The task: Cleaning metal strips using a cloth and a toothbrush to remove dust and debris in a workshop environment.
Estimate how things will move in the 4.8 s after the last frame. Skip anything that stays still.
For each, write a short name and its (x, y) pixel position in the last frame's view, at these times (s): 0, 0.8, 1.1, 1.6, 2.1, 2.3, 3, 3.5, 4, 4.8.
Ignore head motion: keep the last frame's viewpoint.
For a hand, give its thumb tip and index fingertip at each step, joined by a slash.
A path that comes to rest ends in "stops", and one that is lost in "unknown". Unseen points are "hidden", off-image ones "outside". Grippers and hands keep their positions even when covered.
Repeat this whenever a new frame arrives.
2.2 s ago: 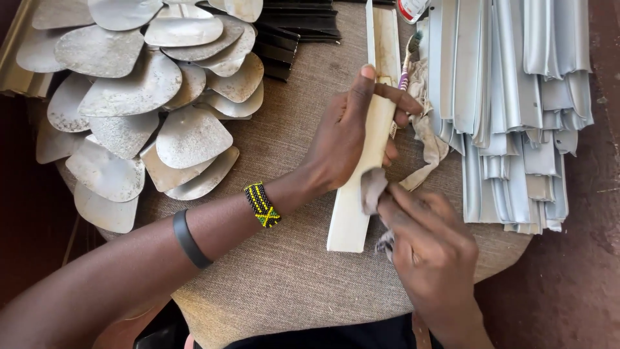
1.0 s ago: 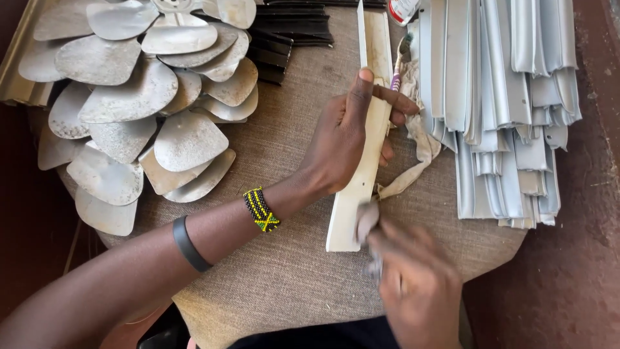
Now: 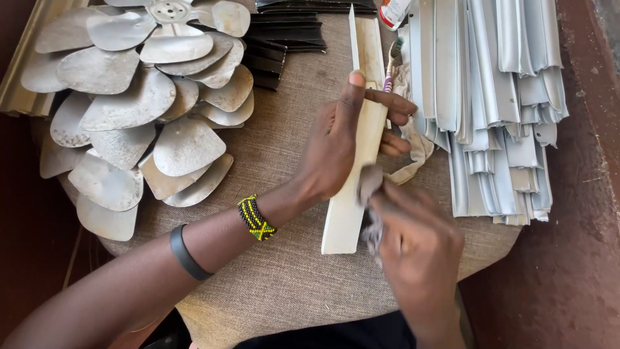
grey cleaning cloth: (370, 190) (368, 179) (376, 172) (365, 203) (365, 205) (384, 145) (377, 148) (381, 139) (382, 138) (398, 104)
left hand: (353, 77)/(412, 112) (353, 75)/(411, 108) (356, 78)/(416, 112) (357, 76)/(414, 113) (359, 74)/(419, 110) (356, 74)/(420, 112) (351, 71)/(415, 107) (351, 70)/(415, 106) (359, 70)/(420, 100) (361, 70)/(431, 92)
right hand: (383, 209)/(368, 190) (378, 202)/(365, 176) (386, 183)/(374, 165) (381, 215)/(365, 195) (371, 226)/(367, 200) (386, 164)/(381, 144) (383, 172)/(377, 142) (395, 157)/(383, 134) (399, 160)/(386, 133) (370, 159)/(368, 125)

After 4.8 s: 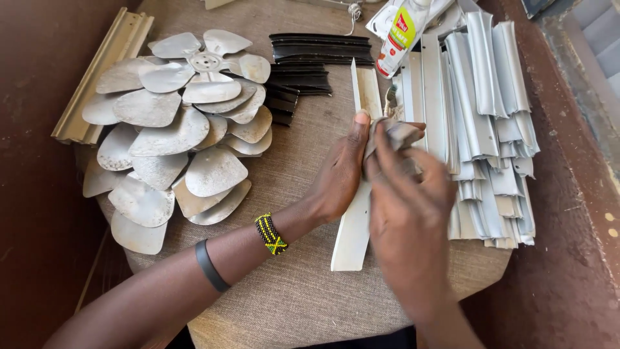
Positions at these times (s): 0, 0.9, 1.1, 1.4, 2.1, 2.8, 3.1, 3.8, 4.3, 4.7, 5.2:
cream metal channel strip: (356, 206) (357, 205) (352, 206) (352, 208) (347, 202) (349, 198) (350, 198) (338, 195) (346, 212) (343, 211) (342, 215)
grey cleaning cloth: (392, 139) (388, 149) (376, 166) (377, 162) (365, 172) (371, 223) (362, 175) (392, 248) (369, 230) (369, 244) (375, 231)
left hand: (363, 113)/(419, 130) (363, 119)/(422, 140) (361, 114)/(421, 136) (362, 115)/(423, 137) (344, 107)/(403, 122) (344, 106)/(400, 135) (345, 105)/(401, 133) (338, 107)/(370, 128) (354, 124)/(352, 165) (346, 125)/(366, 171) (353, 122)/(374, 171)
right hand: (370, 184)/(368, 155) (369, 213)/(363, 168) (367, 218)/(358, 176) (367, 218)/(358, 173) (367, 230)/(342, 191) (376, 263)/(351, 227) (385, 201)/(363, 156) (406, 276)/(402, 240) (360, 252)/(350, 214) (364, 276)/(333, 238) (362, 267)/(351, 222)

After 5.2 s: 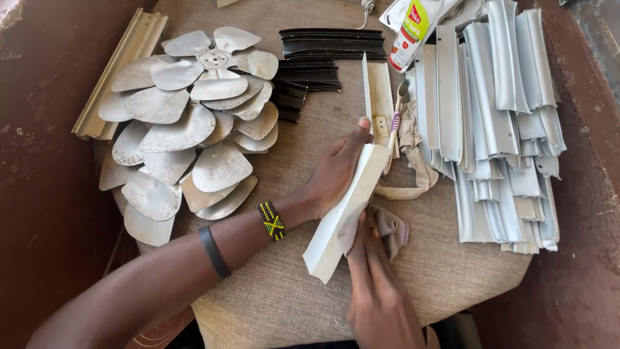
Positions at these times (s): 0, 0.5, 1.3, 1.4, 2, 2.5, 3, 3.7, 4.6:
grey cleaning cloth: (380, 229) (371, 211) (386, 206) (377, 228) (375, 241) (379, 231) (365, 228) (379, 241) (394, 244)
left hand: (360, 117)/(381, 167) (363, 120)/(372, 166) (359, 118)/(346, 158) (360, 120)/(364, 166) (356, 120)/(357, 164) (359, 120)/(361, 165) (357, 117)/(359, 163) (360, 120)/(362, 167) (358, 115)/(370, 165)
right hand: (366, 266)/(354, 219) (380, 250)/(358, 205) (360, 255)/(345, 202) (359, 267)/(344, 218) (360, 285)/(342, 237) (373, 282)/(354, 227) (396, 271)/(361, 216) (373, 288)/(343, 238) (426, 251)/(432, 221)

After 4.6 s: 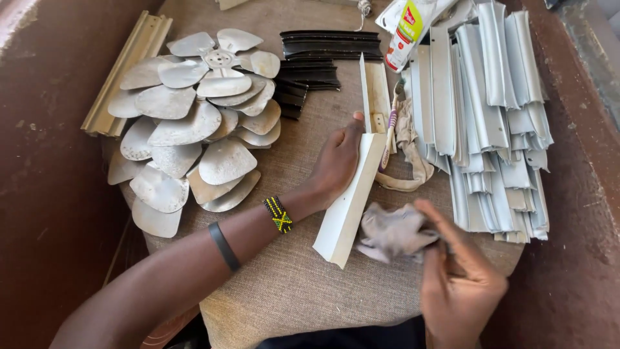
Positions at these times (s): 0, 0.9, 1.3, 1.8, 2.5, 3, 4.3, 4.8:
cream metal channel strip: (352, 200) (354, 198) (352, 203) (368, 163) (370, 185) (364, 193) (371, 186) (373, 176)
grey cleaning cloth: (395, 233) (367, 244) (356, 231) (346, 242) (456, 193) (394, 139) (365, 234) (354, 216)
left hand: (359, 112)/(371, 160) (359, 116)/(356, 156) (351, 112)/(375, 158) (381, 127)/(413, 138) (371, 129)/(407, 150) (376, 131)/(409, 155) (378, 133)/(393, 139) (372, 126)/(387, 129)
right hand: (425, 239)/(430, 209) (354, 303)/(349, 258) (363, 209)/(364, 189) (360, 233)/(351, 214) (479, 193)/(494, 167) (372, 215)/(380, 152) (367, 211)/(371, 203) (349, 227)/(351, 213)

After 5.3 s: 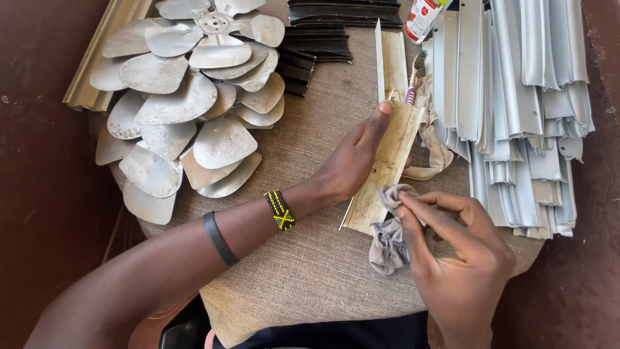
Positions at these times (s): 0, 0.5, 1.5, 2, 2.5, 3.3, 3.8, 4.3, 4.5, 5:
cream metal channel strip: (384, 168) (347, 132) (342, 118) (341, 120) (333, 113) (335, 101) (345, 114) (363, 128) (371, 159) (377, 170)
purple and white toothbrush: (411, 96) (411, 96) (374, 265) (369, 254) (350, 262) (382, 282) (366, 253) (400, 205) (420, 178) (441, 149)
left hand: (380, 106)/(390, 103) (328, 71)/(364, 67) (312, 59)/(368, 87) (297, 69)/(351, 72) (296, 68)/(349, 73) (294, 49)/(349, 61) (311, 54)/(367, 85) (341, 65)/(397, 97) (370, 100)/(405, 132) (378, 110)/(397, 147)
right hand: (404, 212)/(414, 193) (422, 154)/(430, 129) (407, 258)/(382, 277) (377, 247)/(390, 242) (352, 290)/(374, 251) (386, 325)/(392, 278) (362, 329)/(369, 252) unknown

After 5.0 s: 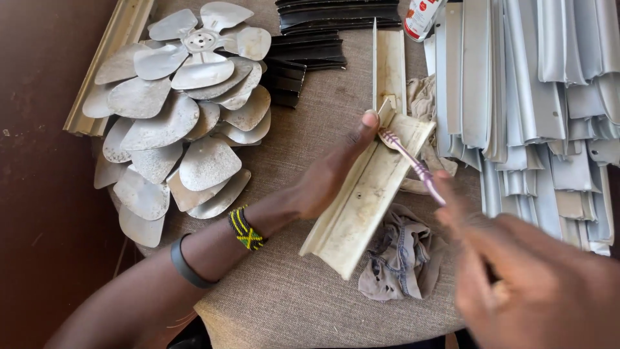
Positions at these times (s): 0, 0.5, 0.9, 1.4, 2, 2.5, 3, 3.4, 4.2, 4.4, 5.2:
cream metal channel strip: (368, 192) (368, 181) (355, 185) (349, 194) (344, 197) (333, 150) (337, 160) (365, 184) (363, 186) (368, 183) (371, 180)
grey cleaning cloth: (399, 258) (399, 258) (399, 258) (399, 258) (399, 258) (399, 258) (399, 258) (350, 221) (346, 241) (353, 235) (350, 242)
purple and white toothbrush: (424, 176) (358, 199) (400, 200) (394, 202) (402, 214) (390, 291) (377, 107) stops
left hand: (363, 128)/(391, 164) (350, 124)/(345, 178) (356, 118)/(342, 165) (370, 133)/(356, 179) (368, 136)/(342, 175) (308, 82)/(305, 136) (306, 98)/(334, 139) (362, 128)/(354, 170) (359, 131)/(349, 173) (363, 133)/(351, 172) (365, 134)/(358, 172)
right hand: (440, 263)/(424, 199) (360, 257)/(368, 199) (412, 254)/(404, 210) (396, 247)/(400, 196) (459, 273)/(418, 214) (459, 328)/(411, 287) (383, 288)/(378, 235) (358, 234)/(350, 210) (347, 243)/(348, 237) (347, 247)/(349, 222) (361, 237)/(343, 209)

